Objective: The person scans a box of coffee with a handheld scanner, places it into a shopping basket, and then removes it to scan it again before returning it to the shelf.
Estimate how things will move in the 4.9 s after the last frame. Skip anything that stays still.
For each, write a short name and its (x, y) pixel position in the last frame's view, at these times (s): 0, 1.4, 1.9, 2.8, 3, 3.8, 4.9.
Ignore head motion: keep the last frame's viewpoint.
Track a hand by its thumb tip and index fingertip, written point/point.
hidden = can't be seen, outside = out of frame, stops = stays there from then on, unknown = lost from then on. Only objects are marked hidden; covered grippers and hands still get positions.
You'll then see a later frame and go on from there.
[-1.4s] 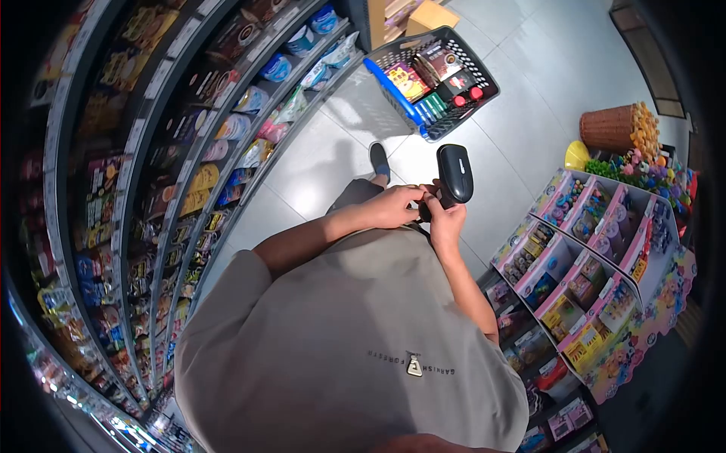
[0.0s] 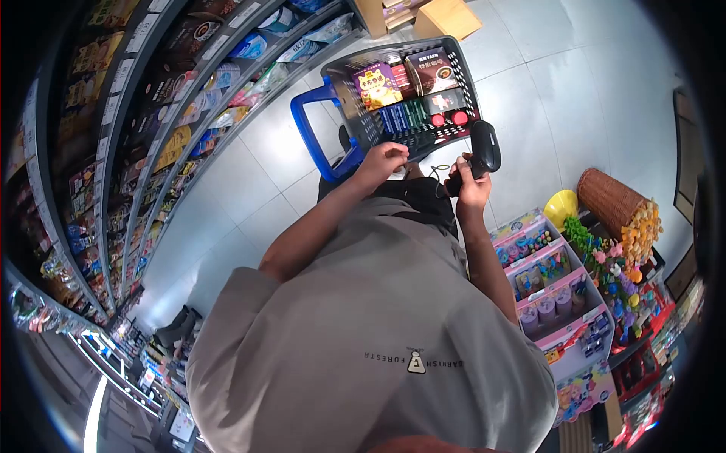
purple and yellow cappuccino coffee box: (377, 86) (377, 88) (376, 87) (414, 113) (404, 118) (304, 207) (194, 244)
black handheld barcode scanner: (482, 151) (466, 154) (469, 145) (496, 106) (488, 122) (395, 203) (217, 218)
left hand: (405, 158)/(407, 152) (372, 92)/(378, 96) (372, 98)/(375, 104) (407, 138)/(403, 122) (401, 147)/(399, 126) (278, 242)/(279, 220) (213, 276)/(199, 256)
right hand: (460, 160)/(462, 157) (447, 160)/(450, 159) (450, 152)/(453, 152) (471, 122)/(473, 119) (466, 137)/(463, 134) (357, 226)/(368, 201) (229, 247)/(224, 222)

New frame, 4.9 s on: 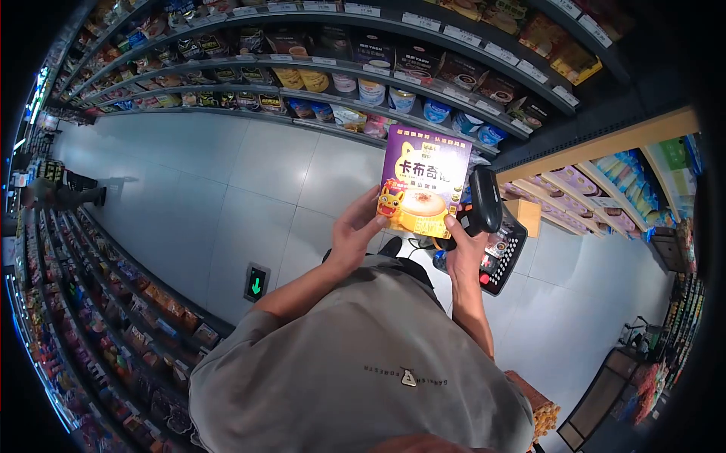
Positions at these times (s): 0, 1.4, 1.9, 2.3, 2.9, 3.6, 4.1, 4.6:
purple and yellow cappuccino coffee box: (424, 182) (374, 78) (421, 61) (414, 51) (405, 49) (407, 52) (412, 57) (400, 34)
black handheld barcode scanner: (483, 202) (421, 100) (462, 80) (449, 72) (434, 66) (437, 71) (442, 78) (444, 67)
left hand: (385, 217)/(379, 187) (330, 93)/(337, 76) (363, 30)/(371, 19) outside outside outside (379, 5)/outside (365, 13)/(375, 8)
right hand: (446, 219)/(463, 205) (376, 109)/(409, 95) (422, 81)/(446, 76) (413, 69)/(437, 67) (397, 65)/(424, 64) (400, 70)/(427, 68) (403, 74)/(432, 74) (405, 67)/(432, 64)

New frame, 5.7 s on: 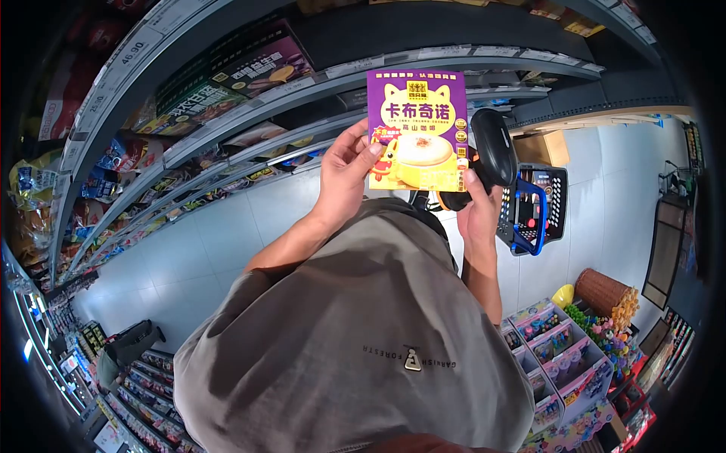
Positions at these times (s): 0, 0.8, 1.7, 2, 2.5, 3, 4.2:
purple and yellow cappuccino coffee box: (417, 131) (419, 135) (431, 137) (420, 141) (392, 146) (373, 146) (357, 143)
black handheld barcode scanner: (491, 152) (496, 164) (498, 150) (489, 151) (467, 159) (456, 166) (437, 257)
left hand: (380, 146)/(376, 119) (387, 143)/(398, 122) (430, 165)/(414, 118) (413, 159)/(403, 118) (382, 169)/(376, 120) (350, 166)/(360, 118) (336, 161)/(347, 111)
right hand: (465, 171)/(474, 148) (449, 196)/(471, 155) (457, 191)/(468, 145) (447, 194)/(456, 149) (418, 203)/(428, 152) (424, 203)/(427, 185) (409, 294)/(420, 267)

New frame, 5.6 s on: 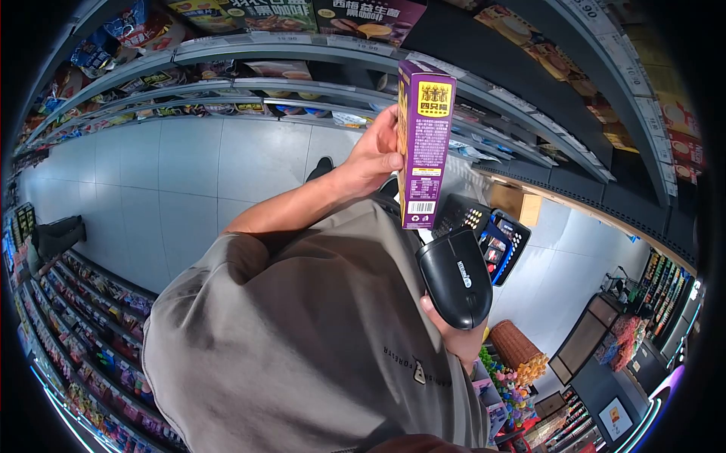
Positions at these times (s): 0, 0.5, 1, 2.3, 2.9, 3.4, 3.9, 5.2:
purple and yellow cappuccino coffee box: (424, 145) (428, 146) (430, 148) (441, 152) (434, 147) (429, 144) (429, 143) (438, 151)
black handheld barcode scanner: (455, 277) (455, 277) (459, 275) (477, 272) (471, 266) (463, 266) (462, 266) (467, 271)
left hand: (401, 157)/(420, 107) (404, 158)/(423, 109) (408, 158)/(426, 110) (421, 164)/(432, 111) unknown
right hand: (420, 303)/(436, 275) (420, 303)/(435, 275) (425, 300)/(437, 273) (443, 300)/(467, 261) (437, 295)/(460, 257) (430, 293)/(450, 258) (430, 294)/(448, 258) (435, 300)/(451, 266)

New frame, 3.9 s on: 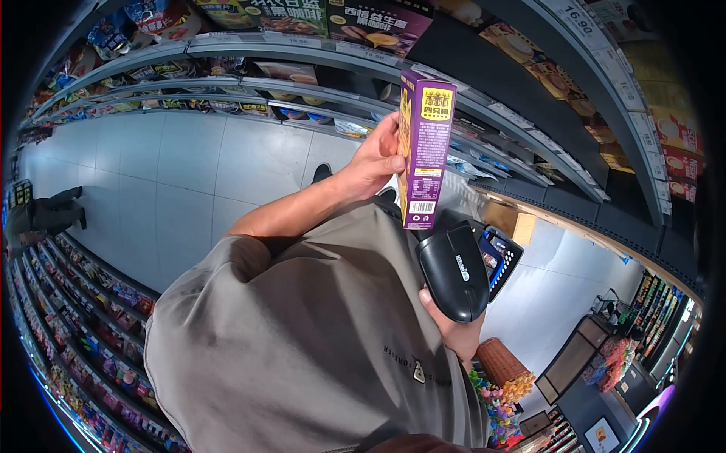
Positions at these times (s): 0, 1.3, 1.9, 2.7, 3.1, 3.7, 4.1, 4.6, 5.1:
purple and yellow cappuccino coffee box: (427, 151) (434, 159) (433, 159) (430, 159) (432, 158) (437, 155) (450, 162) stops
black handheld barcode scanner: (453, 272) (457, 277) (451, 273) (448, 277) (459, 274) (472, 271) (484, 275) (513, 260) (512, 227)
left hand: (404, 159)/(418, 110) (414, 167)/(429, 121) unknown
right hand: (419, 298)/(438, 263) (423, 305)/(441, 272) (413, 299)/(432, 271) (410, 299)/(426, 277) (424, 292)/(436, 273) (439, 288)/(448, 275) (451, 291)/(458, 280) (477, 270)/(484, 260) (481, 241)/(486, 231)

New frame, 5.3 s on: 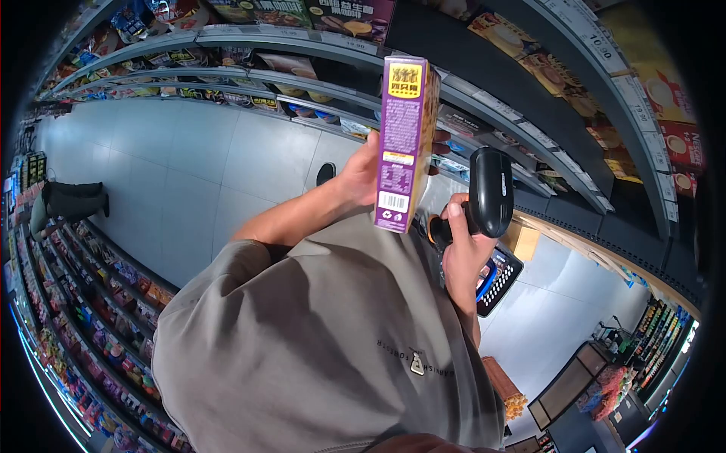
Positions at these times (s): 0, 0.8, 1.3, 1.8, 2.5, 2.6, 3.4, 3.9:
purple and yellow cappuccino coffee box: (406, 144) (410, 136) (435, 122) (434, 133) (441, 140) (440, 139) (469, 92) (472, 46)
black handheld barcode scanner: (489, 195) (487, 207) (497, 185) (491, 198) (489, 202) (489, 200) (512, 187) (506, 190)
left hand: (384, 128)/(431, 119) (395, 135)/(396, 99) (401, 123)/(403, 93) (401, 118)/(404, 96) (425, 118)/(432, 76) (424, 122)/(434, 79) (428, 77)/(458, 49) (439, 37)/(459, 7)
right hand: (450, 206)/(460, 197) (432, 215)/(467, 184) (459, 181)/(486, 168) (452, 191)/(484, 182) (455, 196)/(486, 185) (456, 194)/(486, 184) (482, 177)/(507, 167) (480, 182)/(495, 172)

